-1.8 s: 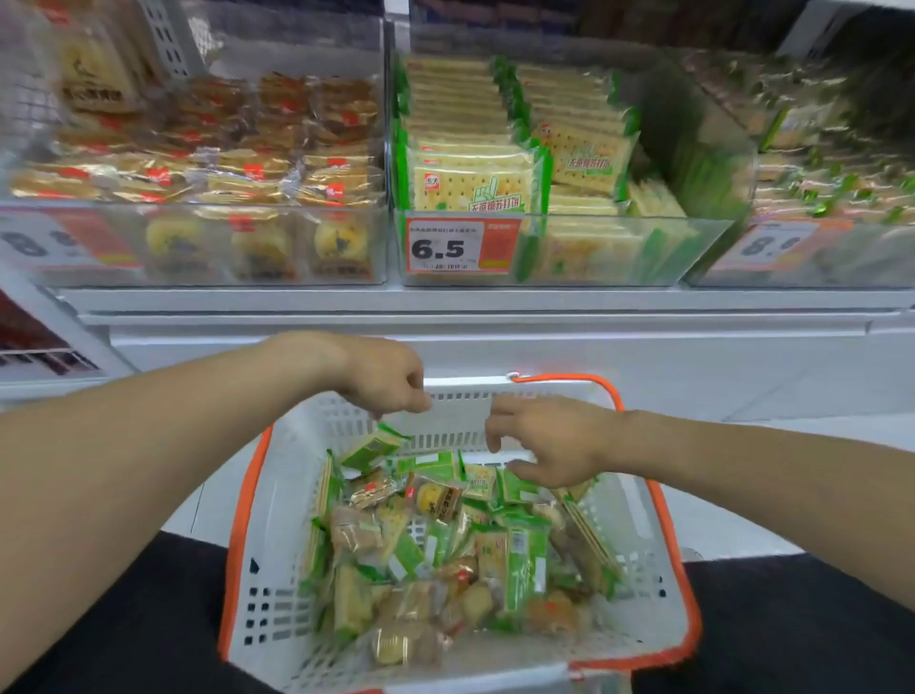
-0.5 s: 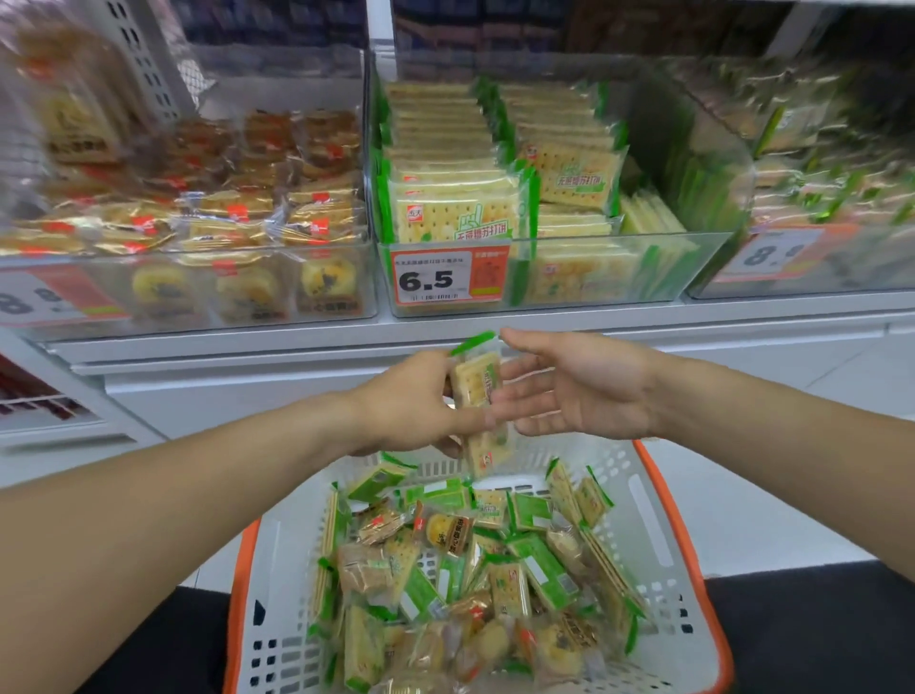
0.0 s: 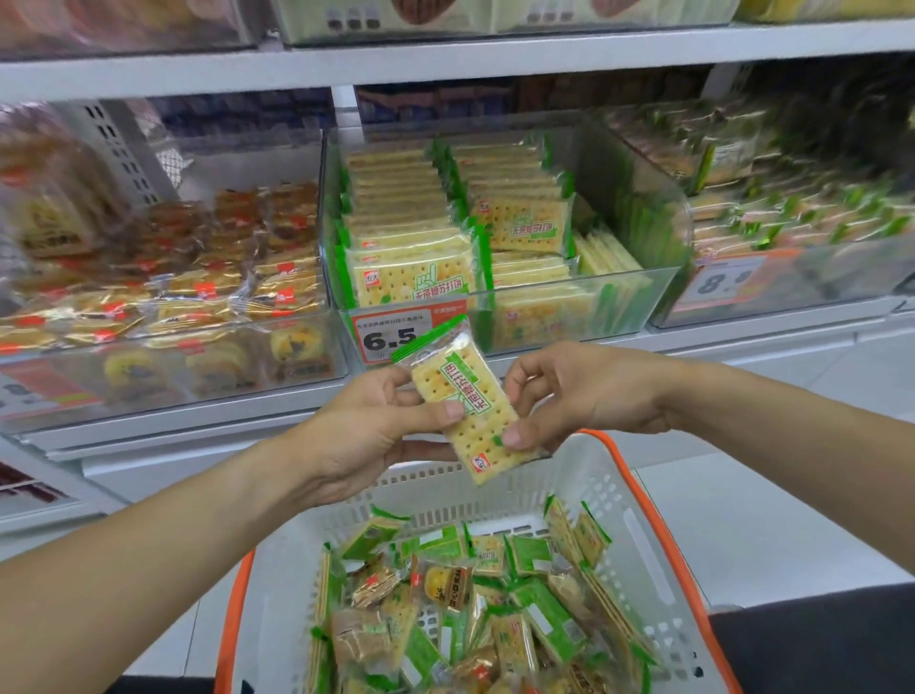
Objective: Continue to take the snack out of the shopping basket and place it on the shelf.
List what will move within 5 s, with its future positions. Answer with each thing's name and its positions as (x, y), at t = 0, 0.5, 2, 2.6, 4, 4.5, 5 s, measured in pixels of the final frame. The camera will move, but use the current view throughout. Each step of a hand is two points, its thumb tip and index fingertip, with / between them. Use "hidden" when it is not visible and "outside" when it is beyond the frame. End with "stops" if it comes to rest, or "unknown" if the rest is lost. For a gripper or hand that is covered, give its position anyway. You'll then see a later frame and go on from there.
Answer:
green-edged cracker packet: (465, 401) (468, 451) (521, 236) (507, 228) (532, 233) stops
clear-wrapped egg yolk pastry: (446, 584) (446, 584) (446, 584) (446, 584) (446, 584) (426, 606) (403, 517)
left hand: (459, 415)/(466, 395) (477, 431)/(481, 413) (385, 352)/(410, 325) (404, 364)/(431, 366) (439, 501)/(433, 508) (392, 510)/(380, 508) (364, 482)/(376, 480)
right hand: (505, 447)/(504, 412) (498, 401)/(501, 378) (551, 222)/(544, 205) (502, 244)/(535, 195) (520, 625)/(525, 591) (455, 601)/(445, 570) (420, 507)/(429, 486)

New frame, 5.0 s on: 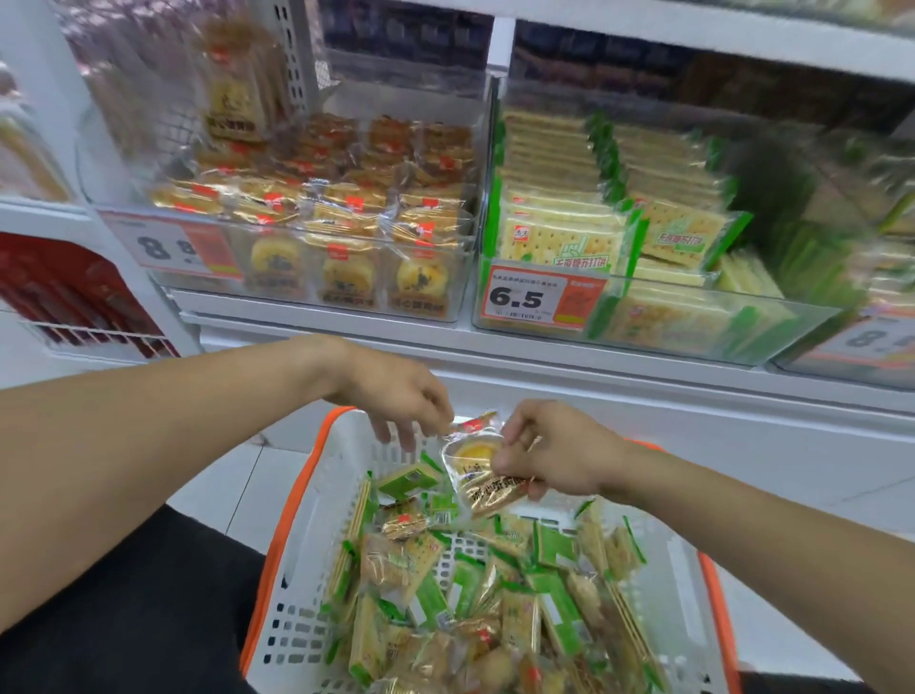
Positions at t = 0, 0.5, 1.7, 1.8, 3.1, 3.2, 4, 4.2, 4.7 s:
clear-wrapped egg yolk pastry: (483, 467) (471, 402) (211, 101) (215, 110) stops
clear-wrapped egg yolk pastry: hidden hidden hidden hidden (472, 631) (464, 640) (448, 577) (505, 524) (520, 469)
left hand: (450, 424)/(455, 427) (464, 374)/(451, 360) (275, 262)/(241, 201) (277, 258)/(243, 200) (453, 425)/(408, 431) (454, 431)/(410, 435) (463, 438)/(424, 435) (474, 442)/(440, 435) (503, 449)/(484, 455)
right hand: (493, 464)/(507, 448) (508, 439)/(501, 391) (208, 96)/(237, 100) (203, 97)/(239, 103) (488, 608)/(483, 607) (480, 629)/(473, 619) (457, 582)/(469, 559) (507, 515)/(539, 495) (532, 432)/(531, 484)

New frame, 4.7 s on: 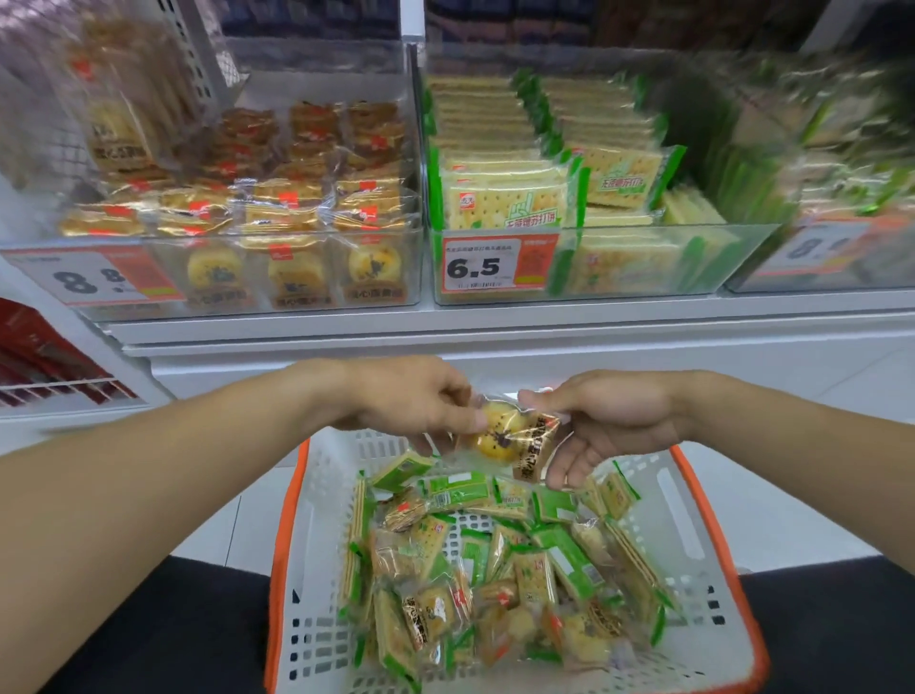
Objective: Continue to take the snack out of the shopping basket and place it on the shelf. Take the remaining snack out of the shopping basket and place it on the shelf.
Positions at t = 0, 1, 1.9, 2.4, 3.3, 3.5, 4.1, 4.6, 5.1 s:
clear-wrapped egg yolk pastry: (509, 435) (462, 357) (429, 375) (380, 369) (90, 130) (93, 142) stops
left hand: (489, 419)/(471, 429) (424, 301)/(402, 333) (418, 298)/(396, 311) (381, 292)/(350, 306) (124, 242)/(128, 220) (105, 198)/(127, 195) (378, 388)/(373, 404) (404, 386)/(374, 410) (420, 393)/(392, 407)
right hand: (514, 397)/(522, 448) (511, 373)/(503, 363) (481, 428)/(496, 409) (396, 417)/(396, 367) (95, 151)/(165, 136) (95, 135)/(154, 125) (471, 452)/(477, 449) (420, 448)/(413, 461) (439, 452)/(435, 449)

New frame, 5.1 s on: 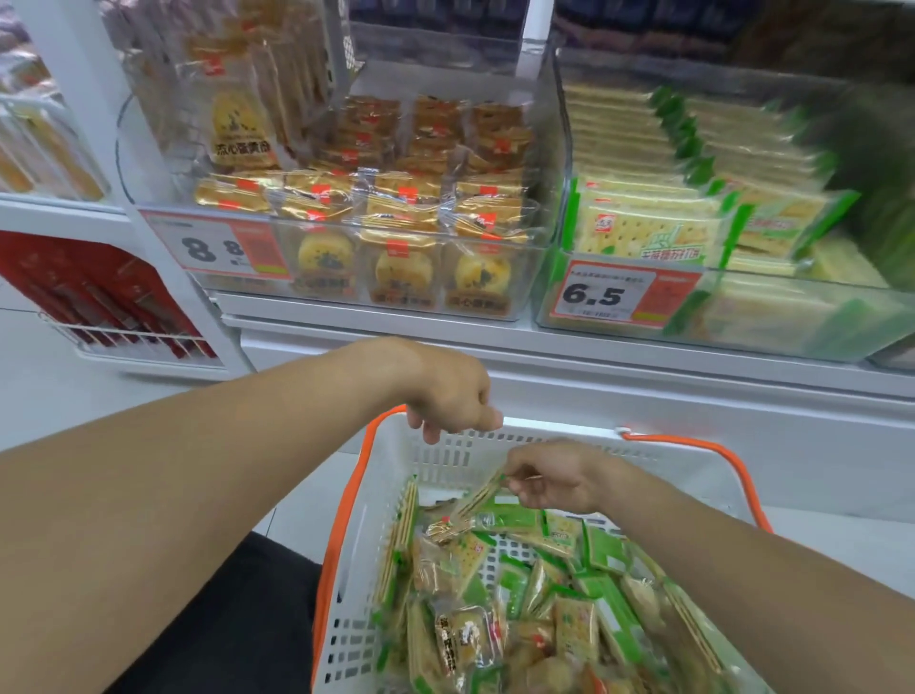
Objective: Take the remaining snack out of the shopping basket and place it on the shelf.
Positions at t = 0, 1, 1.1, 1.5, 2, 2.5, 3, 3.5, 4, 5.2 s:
green-edged cracker packet: (472, 504) (660, 435) (674, 423) (869, 199) (759, 218) (742, 222) (806, 235) stops
green-edged cracker packet: (690, 555) (690, 555) (690, 555) (690, 555) (690, 555) (690, 555) (690, 555) (690, 555) (687, 558) (657, 407)
left hand: (508, 417)/(471, 424) (619, 389)/(618, 393) (638, 369)/(643, 377) (610, 291)/(651, 247) (648, 304)/(710, 278) (646, 296)/(684, 300) (624, 382)/(627, 390) (561, 439)/(532, 432) (578, 454)/(543, 444) (644, 408)/(618, 366)
right hand: (502, 476)/(500, 473) (701, 451)/(723, 414) (702, 442)/(706, 389) outside (820, 198)/(805, 185) (786, 204)/(774, 179) (851, 226)/(844, 218) (635, 521)/(638, 504) (706, 553)/(688, 527) (713, 425)/(692, 335)

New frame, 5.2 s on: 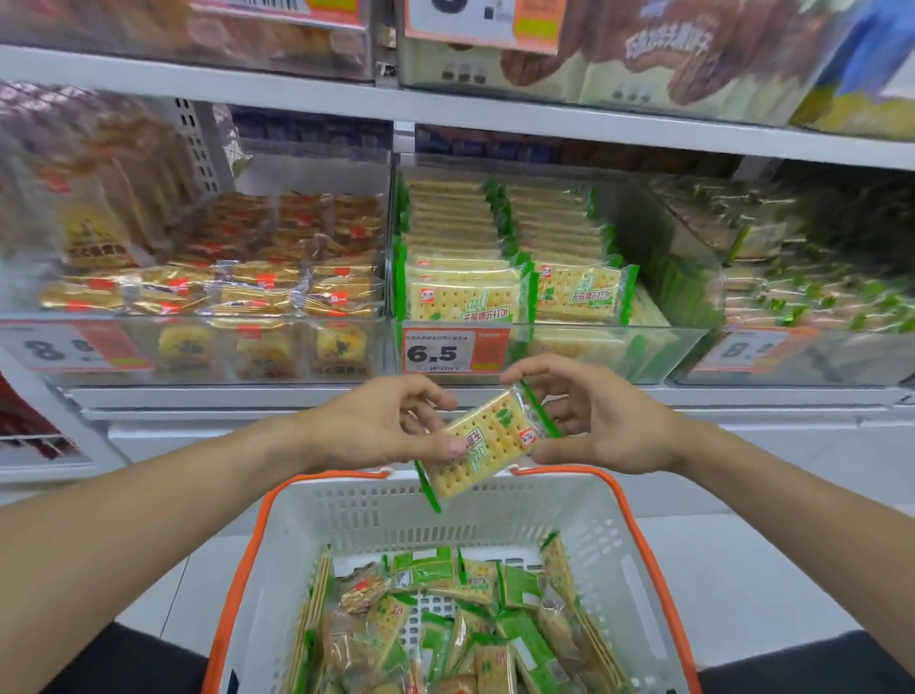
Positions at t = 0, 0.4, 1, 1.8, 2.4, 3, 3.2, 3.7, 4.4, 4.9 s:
green-edged cracker packet: (486, 444) (492, 378) (611, 287) (570, 294) (583, 300) stops
green-edged cracker packet: (558, 567) (558, 567) (558, 567) (558, 567) (564, 566) (548, 577) (489, 519) (486, 451) (513, 383) (623, 259)
left hand: (468, 447)/(459, 412) (499, 395)/(494, 365) (483, 354)/(478, 340) (464, 401)/(488, 404) (520, 491)/(521, 506) (498, 501)/(488, 523) (499, 451)/(452, 493) (476, 409)/(459, 446) (486, 375)/(485, 359) (494, 378)/(509, 314)
right hand: (528, 453)/(501, 380) (544, 414)/(540, 324) (631, 305)/(626, 263) (617, 297)/(608, 266) (583, 603)/(612, 599) (561, 574)/(572, 565) (493, 515)/(510, 501) (486, 446)/(506, 422) (555, 381)/(539, 349) (653, 266)/(640, 225)

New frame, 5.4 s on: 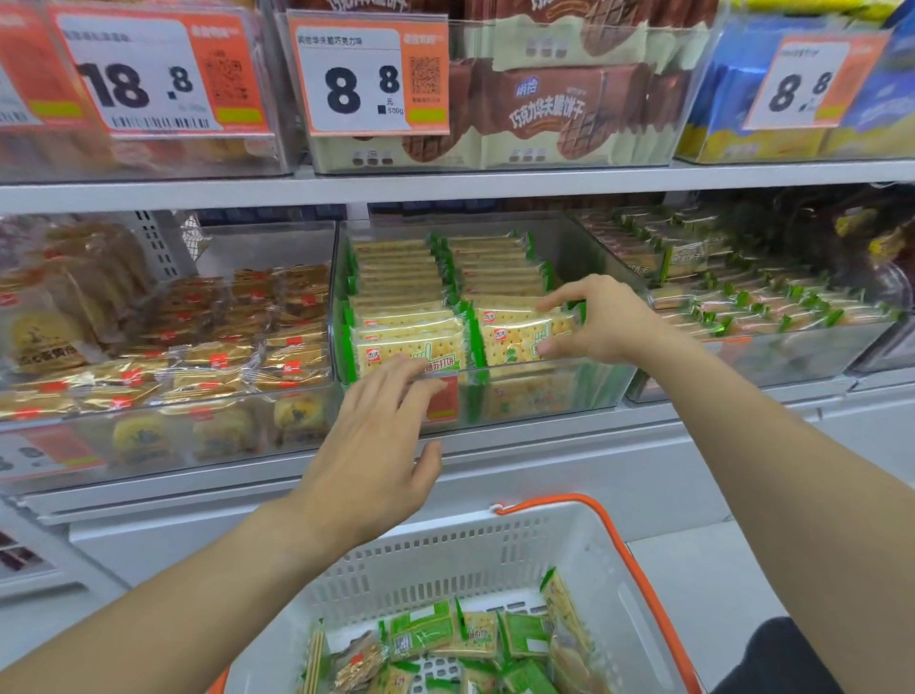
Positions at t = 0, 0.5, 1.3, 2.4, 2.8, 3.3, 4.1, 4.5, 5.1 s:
clear-wrapped egg yolk pastry: outside outside outside (421, 588) (484, 500) (402, 410) (20, 351) stops
left hand: (436, 445)/(445, 386) (434, 440)/(437, 387) (405, 599)/(367, 578) (452, 579)/(421, 492) (484, 534)/(478, 497) (391, 407)/(400, 403) (104, 434)/(68, 410) (92, 380)/(83, 407) (344, 545)/(317, 547)
right hand: (533, 352)/(535, 310) (535, 331)/(552, 291) (430, 584)/(436, 578) (440, 552)/(426, 535) (498, 446)/(484, 411) (432, 428)/(433, 398) (27, 345)/(68, 322) (52, 327)/(101, 321) (467, 664)/(470, 632)

